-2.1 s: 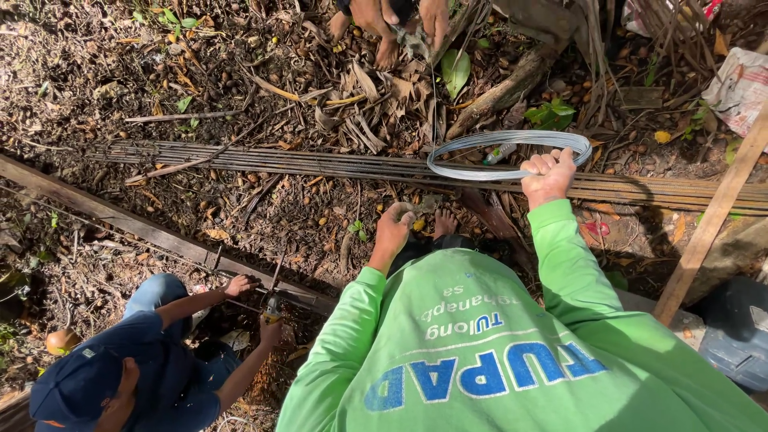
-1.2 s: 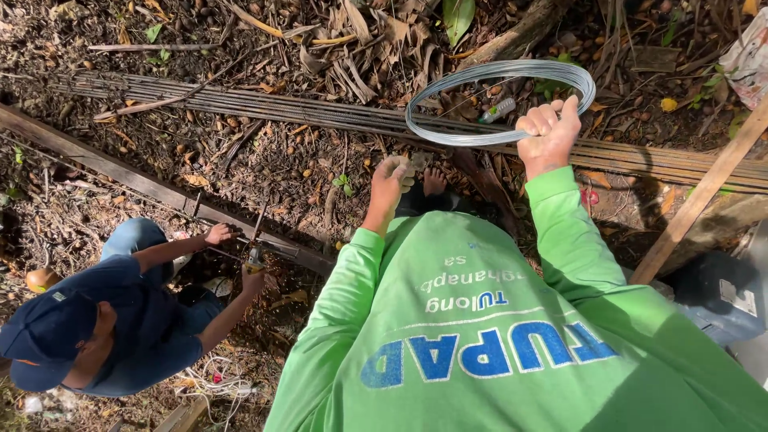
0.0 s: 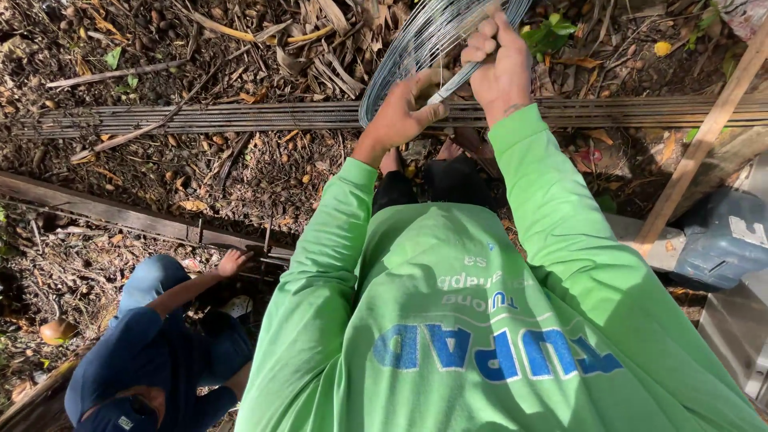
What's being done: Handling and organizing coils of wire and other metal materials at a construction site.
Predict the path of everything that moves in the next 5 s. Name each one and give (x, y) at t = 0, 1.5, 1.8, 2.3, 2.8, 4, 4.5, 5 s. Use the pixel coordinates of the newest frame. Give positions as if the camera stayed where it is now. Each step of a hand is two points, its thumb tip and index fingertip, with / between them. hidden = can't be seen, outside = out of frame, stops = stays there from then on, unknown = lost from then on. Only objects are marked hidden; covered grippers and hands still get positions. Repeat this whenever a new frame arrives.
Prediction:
coil of silver wire: (438, 48) (492, 52) (477, 48) (459, 17) (434, 30) (526, 141) (518, 160) (503, 172)
left hand: (444, 113)/(448, 83) (435, 18)/(433, 9) (428, 1)/(423, 4) (440, 35)/(438, 13) (441, 40)/(437, 17) (486, 231)/(489, 214) (485, 240)/(489, 226) (473, 241)/(477, 228)
right hand: (506, 17)/(494, 12) (467, 18)/outside (480, 19)/outside outside (473, 41)/(480, 19) (516, 221)/(521, 201) (506, 244)/(509, 226) (489, 261)/(493, 249)

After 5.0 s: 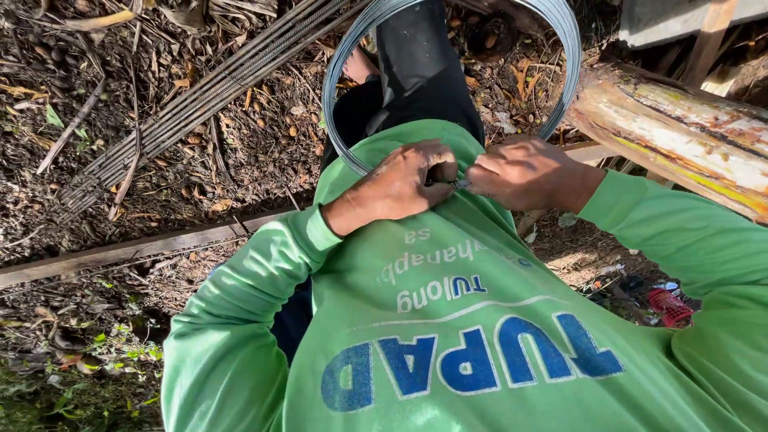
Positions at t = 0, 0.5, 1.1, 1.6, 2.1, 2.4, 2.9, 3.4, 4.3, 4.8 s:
coil of silver wire: (451, 78) (439, 77) (406, 73) (393, 67) (389, 59) (392, 47) (403, 41) (420, 18) (387, 25) (391, 13)
short looped piece of wire: hidden hidden hidden hidden outside outside outside outside (389, 69) (392, 75)
left hand: (446, 193)/(443, 178) (418, 185)/(423, 167) (381, 152)/(382, 155) (365, 134)/(360, 129) (352, 106)/(348, 101) (315, 110)/(306, 90) (287, 88)/(276, 70) (145, 3)/outside (247, 53)/(238, 26) outside
right hand: (481, 193)/(481, 178) (442, 191)/(454, 182) (389, 164)/(394, 156) (367, 145)/(371, 138) (361, 110)/(357, 110) (367, 97)/(364, 102) (392, 81)/(383, 92) (423, 45)/(411, 54) (392, 29)/(374, 44) (398, 26)/(380, 40)

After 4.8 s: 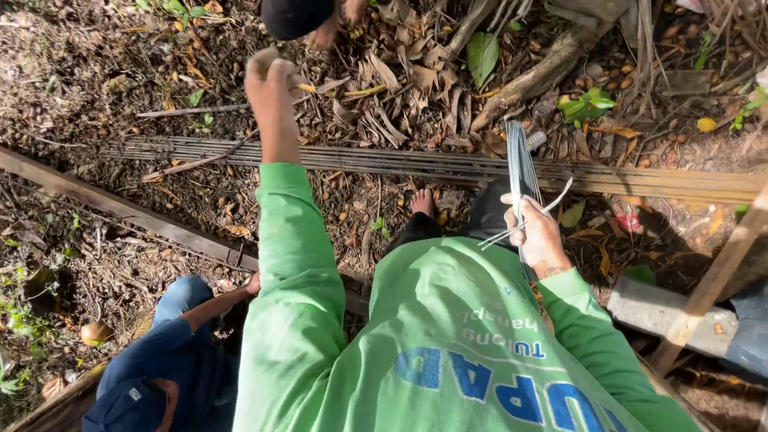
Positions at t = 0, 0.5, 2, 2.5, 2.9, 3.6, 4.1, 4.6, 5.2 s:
coil of silver wire: (523, 192) (526, 181) (519, 195) (514, 208) (526, 204) (519, 209) (525, 216) (508, 218) (511, 223)
dark-handled wire cutters: hidden hidden (437, 188) (447, 191) (439, 198) (444, 218) (434, 206) (428, 199) (449, 205)
short looped piece of wire: (528, 217) (526, 200) (504, 199) (490, 210) (510, 206) (509, 215) (509, 212) (483, 207) (475, 225)
left hand: (282, 62)/(279, 51) (227, 79)/(217, 72) (408, 198)/(417, 188) (418, 195)/(423, 186) (409, 208)/(414, 203) (426, 242)/(437, 230) (416, 224)/(426, 218) (394, 201)/(404, 194) (421, 205)/(417, 203)
right hand: (523, 200)/(505, 200) (510, 200)/(495, 192) (468, 203)/(457, 198) (456, 208)/(446, 206) (471, 201)/(466, 194) (479, 207)/(479, 194) (483, 206)/(476, 201) (455, 212)/(452, 202) (451, 225)/(446, 210)

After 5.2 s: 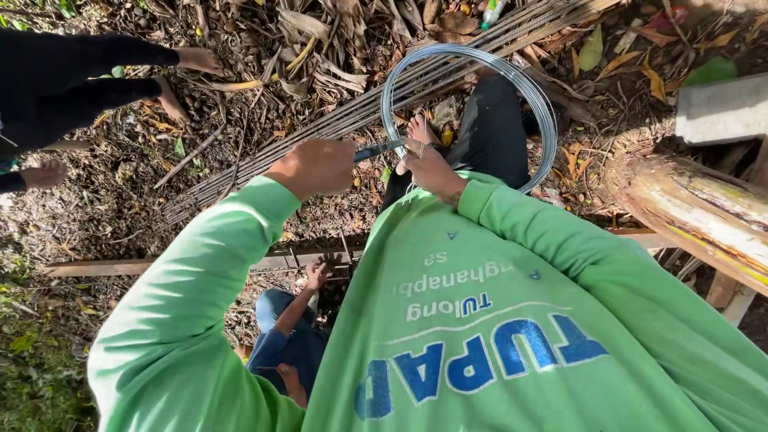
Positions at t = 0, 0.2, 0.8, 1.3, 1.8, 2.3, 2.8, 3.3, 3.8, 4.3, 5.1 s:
coil of silver wire: (469, 120) (466, 125) (466, 106) (464, 112) (467, 117) (476, 120) (472, 114) (458, 116) (446, 116) (443, 119) (446, 114)
dark-handled wire cutters: (372, 151) (374, 153) (373, 169) (383, 168) (371, 159) (383, 159) (390, 177) (389, 187) (379, 200) (383, 210) (374, 194)
short looped piece of wire: (414, 154) (412, 157) (428, 131) (430, 140) (428, 147) (426, 148) (439, 146) (435, 151) (438, 157) (434, 159) (423, 145)
left hand: (339, 170)/(340, 166) (345, 168)/(346, 157) (352, 196)/(352, 188) (351, 193)/(360, 184) (341, 183)/(351, 171) (361, 188)/(368, 174) (379, 208)/(383, 182) (377, 224)/(388, 207) (348, 225)/(358, 212) (363, 236)/(367, 222) (372, 229)/(369, 212)
right hand: (405, 159)/(397, 144) (403, 164)/(393, 157) (409, 155)/(402, 147) (412, 158)/(404, 155) (415, 166)/(404, 151) (413, 161)/(409, 167) (420, 153)/(414, 158) (417, 166)/(413, 173) (422, 179)/(412, 165) (419, 179)/(413, 164) (409, 170)/(402, 163)

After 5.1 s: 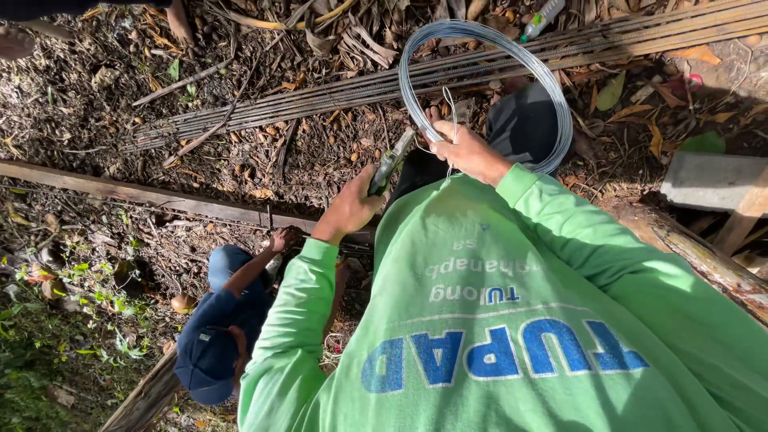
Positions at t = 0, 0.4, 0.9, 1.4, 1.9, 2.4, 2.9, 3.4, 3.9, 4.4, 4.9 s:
coil of silver wire: (485, 101) (487, 106) (491, 104) (491, 85) (477, 82) (500, 86) (503, 95) (514, 73) (599, 101) (614, 207) (590, 308)
dark-handled wire cutters: (390, 162) (398, 172) (401, 173) (347, 107) (287, 138) (167, 130) (133, 106) (111, 68) (410, 111) (478, 67) (559, 14)
short looped piece of wire: (452, 126) (471, 133) (498, 138) (490, 117) (507, 97) (535, 93) (534, 113) (535, 111) (576, 126) (620, 190) (564, 317)
left hand: (378, 196)/(379, 179) (381, 207)/(388, 191) (382, 197)/(388, 188) (326, 132)/(319, 123) (305, 162)/(297, 146) (186, 130)/(179, 129) (142, 106)/(139, 104) (138, 70)/(121, 53) (385, 87)/(387, 78) (455, 55)/(455, 54) (539, 24)/(527, 32)
right hand: (431, 147)/(425, 139) (442, 160)/(434, 145) (460, 159)/(453, 140) (460, 134)/(457, 134) (479, 102)/(475, 106) (504, 94)/(501, 95) (508, 113)/(499, 113) (508, 119)/(500, 120) (570, 108)/(556, 110) (609, 186)/(586, 187) (571, 306)/(559, 295)

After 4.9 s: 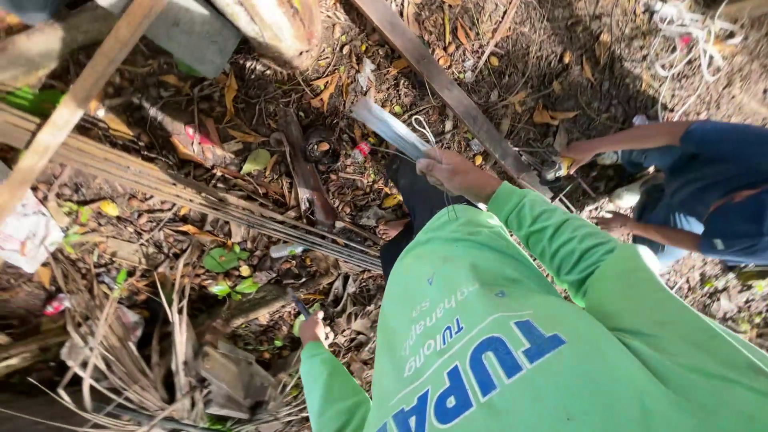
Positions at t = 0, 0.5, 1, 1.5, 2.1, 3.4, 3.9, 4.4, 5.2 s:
coil of silver wire: (402, 138) (462, 44) outside (643, 16) outside outside outside outside outside
dark-handled wire cutters: (301, 310) (319, 207) outside outside outside hidden outside outside outside
short looped piece of wire: (432, 146) (490, 50) outside (737, 19) outside hidden hidden hidden hidden
left hand: (315, 312)/(323, 310) (332, 220)/(312, 220) outside outside outside unknown
right hand: (419, 162)/(422, 175) (477, 56)/(468, 66) outside (748, 5)/(717, 20) outside outside outside outside outside

